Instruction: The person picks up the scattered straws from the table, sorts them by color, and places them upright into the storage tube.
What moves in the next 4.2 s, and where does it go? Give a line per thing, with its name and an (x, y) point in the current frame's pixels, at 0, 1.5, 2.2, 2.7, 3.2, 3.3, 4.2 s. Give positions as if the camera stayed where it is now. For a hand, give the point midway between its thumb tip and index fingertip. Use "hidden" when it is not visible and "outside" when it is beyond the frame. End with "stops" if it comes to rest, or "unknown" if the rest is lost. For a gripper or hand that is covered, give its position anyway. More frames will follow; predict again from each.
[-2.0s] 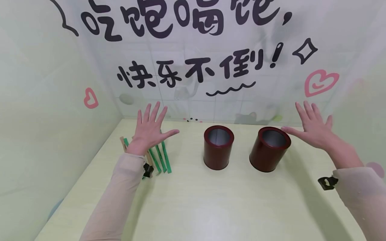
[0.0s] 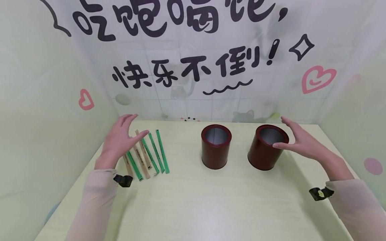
left hand: (138, 123) (119, 142) (115, 143) (112, 148) (117, 158) (117, 159) (121, 164)

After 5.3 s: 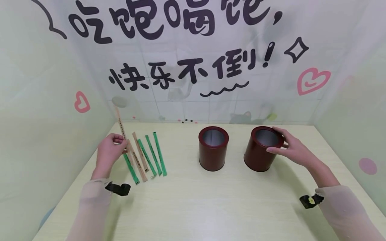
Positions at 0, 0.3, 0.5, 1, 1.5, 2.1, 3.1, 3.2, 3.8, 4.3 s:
brown paper-wrapped straw: (124, 134) (129, 121) (133, 112) (143, 102) (149, 100) (161, 99) (195, 100) (199, 100) (222, 102) (245, 109)
left hand: (120, 140) (128, 129) (132, 123) (144, 116) (151, 115) (162, 114) (198, 114) (202, 114) (224, 115) (243, 122)

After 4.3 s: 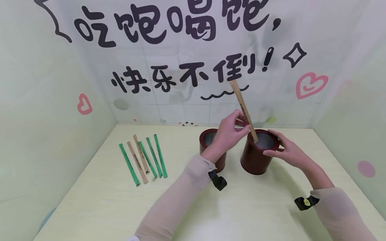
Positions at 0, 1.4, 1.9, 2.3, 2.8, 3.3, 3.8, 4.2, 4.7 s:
brown paper-wrapped straw: (245, 111) (254, 139) stops
left hand: (243, 124) (240, 128) (223, 122) (206, 120) (183, 120) (164, 126) (146, 130) (135, 134) (131, 142)

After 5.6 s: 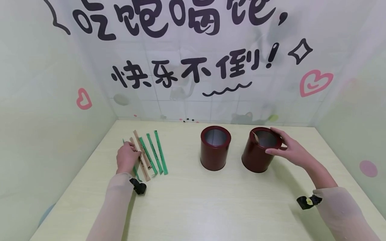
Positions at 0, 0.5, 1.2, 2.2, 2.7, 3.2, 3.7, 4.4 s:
brown paper-wrapped straw: (140, 159) (138, 154) (146, 134) (179, 112) (203, 108) (232, 112) (251, 123) (255, 136)
left hand: (132, 149) (130, 143) (137, 124) (171, 108) (195, 106) (224, 110) (243, 116) (245, 122)

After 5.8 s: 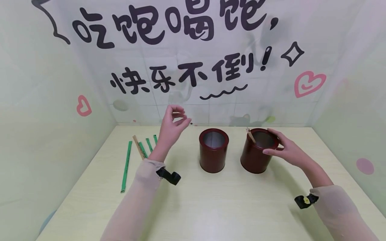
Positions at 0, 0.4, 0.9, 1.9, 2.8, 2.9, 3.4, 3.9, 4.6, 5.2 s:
brown paper-wrapped straw: (142, 154) (142, 154) (142, 154) (142, 154) (142, 154) (142, 154) (142, 153) (143, 155) (142, 146) (147, 126)
left hand: (181, 114) (162, 114) (146, 120) (134, 138) (133, 147) (134, 149) (137, 153) (137, 155) (136, 142) (141, 126)

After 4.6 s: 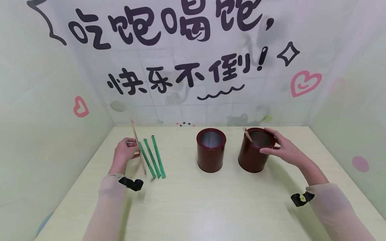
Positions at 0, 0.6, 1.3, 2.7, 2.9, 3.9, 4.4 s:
brown paper-wrapped straw: (139, 147) (143, 127) (163, 110) (204, 103) (208, 102) (234, 104) (248, 105)
left hand: (133, 143) (139, 127) (160, 115) (203, 109) (208, 109) (231, 111) (244, 112)

